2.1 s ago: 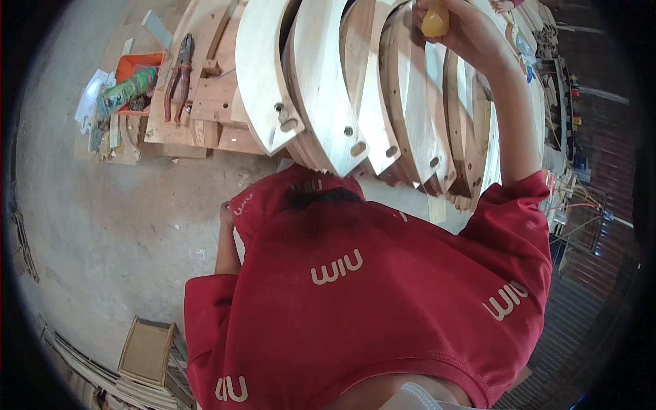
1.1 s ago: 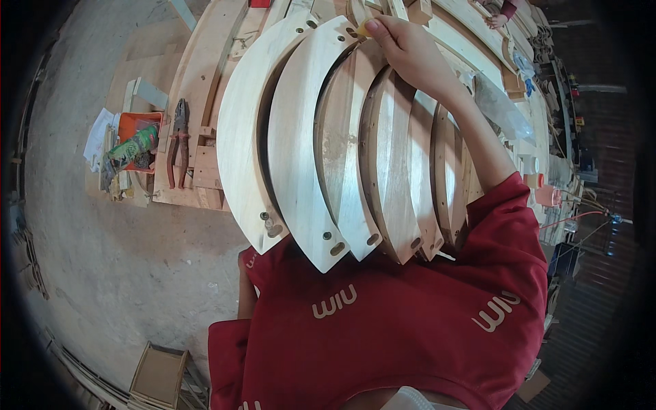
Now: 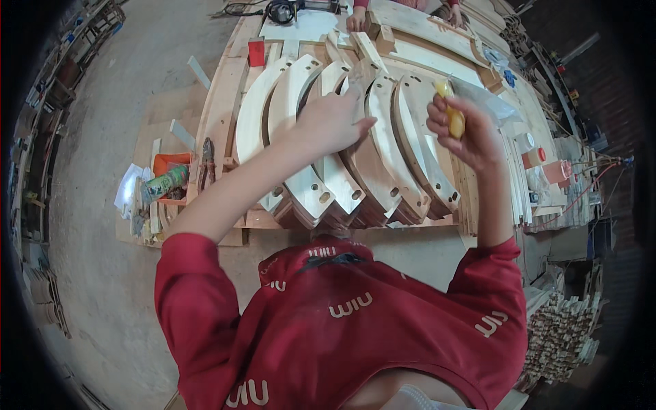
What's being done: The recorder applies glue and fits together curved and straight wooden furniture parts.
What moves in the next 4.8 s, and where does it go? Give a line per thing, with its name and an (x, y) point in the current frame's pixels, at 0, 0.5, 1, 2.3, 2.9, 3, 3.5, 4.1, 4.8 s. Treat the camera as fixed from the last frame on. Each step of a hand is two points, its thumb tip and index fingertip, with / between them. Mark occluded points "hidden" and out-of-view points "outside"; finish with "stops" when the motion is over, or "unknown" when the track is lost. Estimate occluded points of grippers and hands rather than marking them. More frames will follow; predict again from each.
yellow glue squeeze bag: (452, 113) (461, 152) (413, 126) (347, 184) (319, 201) (319, 198) (417, 172) (434, 170) (429, 177)
curved brownish wooden piece: (361, 152) (348, 129) (265, 176) (221, 172) (189, 185) (190, 180) (281, 141) (280, 126) (278, 135)
left hand: (369, 119)/(348, 89) (359, 108)/(338, 66) (252, 171)/(275, 152) (193, 158)/(234, 150) (130, 150)/(168, 138) (129, 148)/(168, 135) (280, 97)/(250, 71) (293, 108)/(273, 75) (292, 110)/(272, 80)
right hand: (452, 96)/(445, 108) (462, 137)/(450, 143) (427, 95)/(395, 118) (354, 178)/(354, 185) (324, 205)/(329, 201) (324, 203)/(331, 199) (427, 147)/(407, 170) (438, 155)/(426, 167) (431, 165)/(419, 174)

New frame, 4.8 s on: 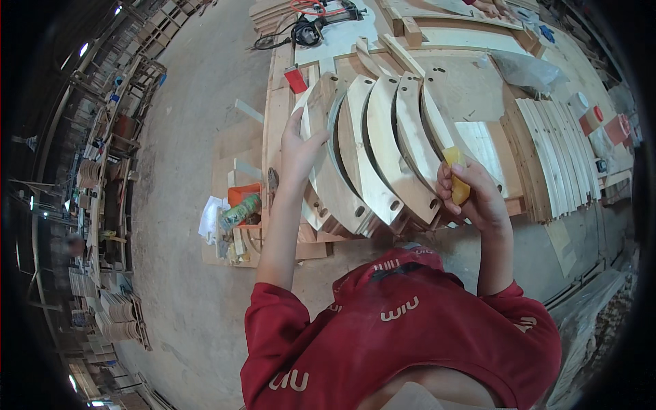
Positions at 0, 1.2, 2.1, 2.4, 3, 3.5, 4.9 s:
yellow glue squeeze bag: (458, 176) (511, 242) (544, 234) (542, 237) (541, 238) (536, 274) (545, 362)
curved brownish wooden piece: (323, 159) (322, 155) (312, 154) (334, 173) stops
curved pale wooden piece: (439, 128) (439, 128) (439, 128) (439, 128) (456, 135) (453, 268) (495, 376)
left hand: (327, 135)/(304, 111) (324, 126)/(303, 104) (315, 128)/(297, 109) (340, 109)/(302, 90) (468, 140)/(434, 110) (448, 284)/(445, 249) (482, 401)/(484, 373)
right hand: (457, 163)/(448, 174) (517, 229)/(507, 237) (550, 222)/(540, 227) (548, 226)/(539, 231) (543, 227)/(536, 235) (538, 263)/(528, 271) (546, 371)/(540, 358)

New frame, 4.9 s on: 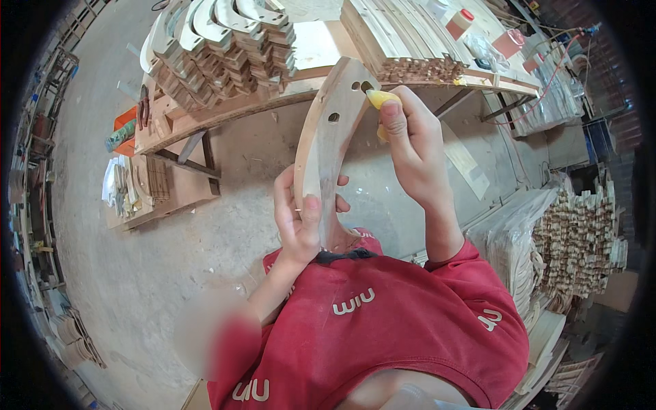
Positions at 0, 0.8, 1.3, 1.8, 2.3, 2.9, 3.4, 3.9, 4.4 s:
yellow glue squeeze bag: (383, 102) (424, 120) (359, 210) (336, 263) (354, 243) (394, 195) (372, 142) (300, 74) (266, 8)
curved pale wooden piece: (320, 159) (373, 173) (290, 232) (222, 271) (240, 242) (227, 184) (126, 102) (166, 33) (167, 37)
left hand: (311, 196)/(304, 162) (377, 214)/(354, 183) (284, 267)/(280, 226) (175, 266)/(185, 236) (194, 239)/(201, 200) (187, 165)/(209, 148) (129, 79)/(117, 75) (167, 19)/(161, 12) (170, 22)/(164, 13)
right hand: (385, 101)/(378, 112) (430, 119)/(422, 125) (365, 215)/(362, 219) (333, 270)/(345, 265) (356, 246)/(363, 244) (389, 200)/(391, 201) (363, 144)/(369, 142) (286, 77)/(294, 76) (257, 12)/(260, 8)

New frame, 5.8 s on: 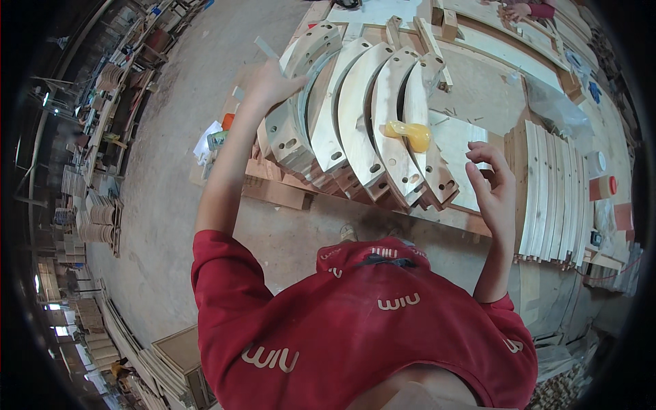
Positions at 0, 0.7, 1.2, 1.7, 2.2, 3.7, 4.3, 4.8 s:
yellow glue squeeze bag: (409, 134) (409, 134) (409, 134) (409, 134) (409, 134) (416, 221) (361, 263) (348, 272)
bundle of three curved wooden pieces: (290, 97) (283, 93) (361, 151) (339, 257) (317, 239) (320, 237) (352, 257) (359, 264)
left hand: (305, 82)/(282, 69) (294, 97)/(264, 53) (321, 191)/(302, 112) (357, 253)/(388, 229) (289, 245)/(320, 216) (300, 262)/(328, 241) (345, 302)/(356, 252) (354, 312)/(352, 250)
right hand: (470, 166)/(471, 157) (468, 164)/(488, 123) (481, 83)/(467, 60) (394, 283)/(386, 209) (346, 285)/(369, 234) (426, 176)/(409, 195) (367, 248)/(362, 250) (351, 264)/(359, 254)

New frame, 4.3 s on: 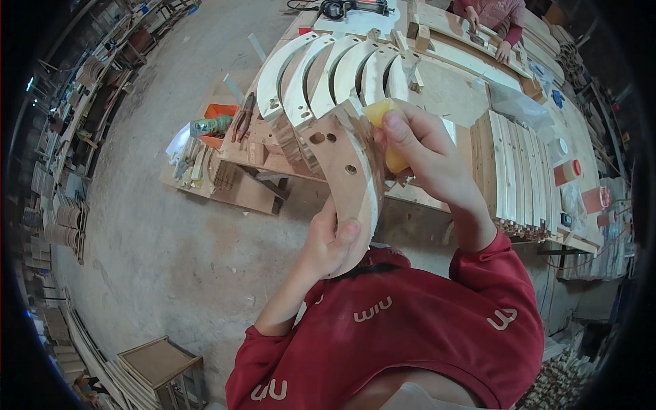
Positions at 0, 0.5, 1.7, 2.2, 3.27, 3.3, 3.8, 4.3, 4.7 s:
yellow glue squeeze bag: (386, 125) (378, 125) (350, 211) (341, 232) (348, 248) (348, 248) (388, 195) (408, 129) (396, 115)
bundle of three curved wooden pieces: (354, 184) (360, 191) (286, 181) (240, 199) (238, 220) (237, 221) (246, 189) (363, 174) (355, 175)
left hand: (353, 223)/(353, 190) (363, 232)/(349, 188) (296, 244)/(328, 190) (209, 238)/(219, 179) (162, 231)/(173, 190) (160, 230)/(171, 190) (202, 210)/(213, 166) (349, 229)/(359, 191) unknown
right hand: (390, 114)/(377, 141) (380, 119)/(376, 139) (347, 205)/(354, 221) (337, 228)/(344, 244) (344, 246)/(359, 253) (343, 247)/(359, 253) (389, 159)/(375, 207) (418, 108)/(396, 135) (401, 105)/(395, 128)

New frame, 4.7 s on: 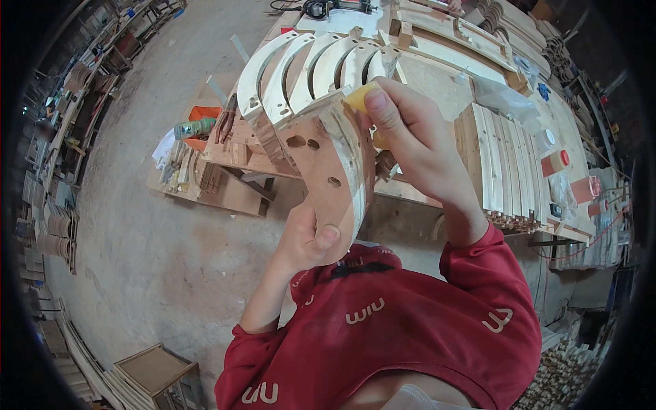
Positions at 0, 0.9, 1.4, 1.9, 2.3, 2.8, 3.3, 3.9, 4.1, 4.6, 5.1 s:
yellow glue squeeze bag: (367, 106) (339, 154) (313, 195) (301, 221) (303, 230) (308, 238) (341, 219) (354, 103) (352, 94) (327, 84) (313, 103)
bundle of three curved wooden pieces: (331, 168) (309, 169) (242, 166) (204, 187) (210, 207) (215, 218) (217, 212) (315, 163) (319, 166) (313, 169) (305, 169)
right hand: (369, 93)/(367, 118) (338, 142)/(347, 166) (312, 190)/(324, 203) (301, 215)/(314, 227) (303, 226)/(312, 235) (307, 235)/(315, 236) (326, 189)/(339, 225) (367, 78)/(337, 104) (358, 77)/(342, 98) (334, 82)/(326, 94) (317, 104)/(322, 112)

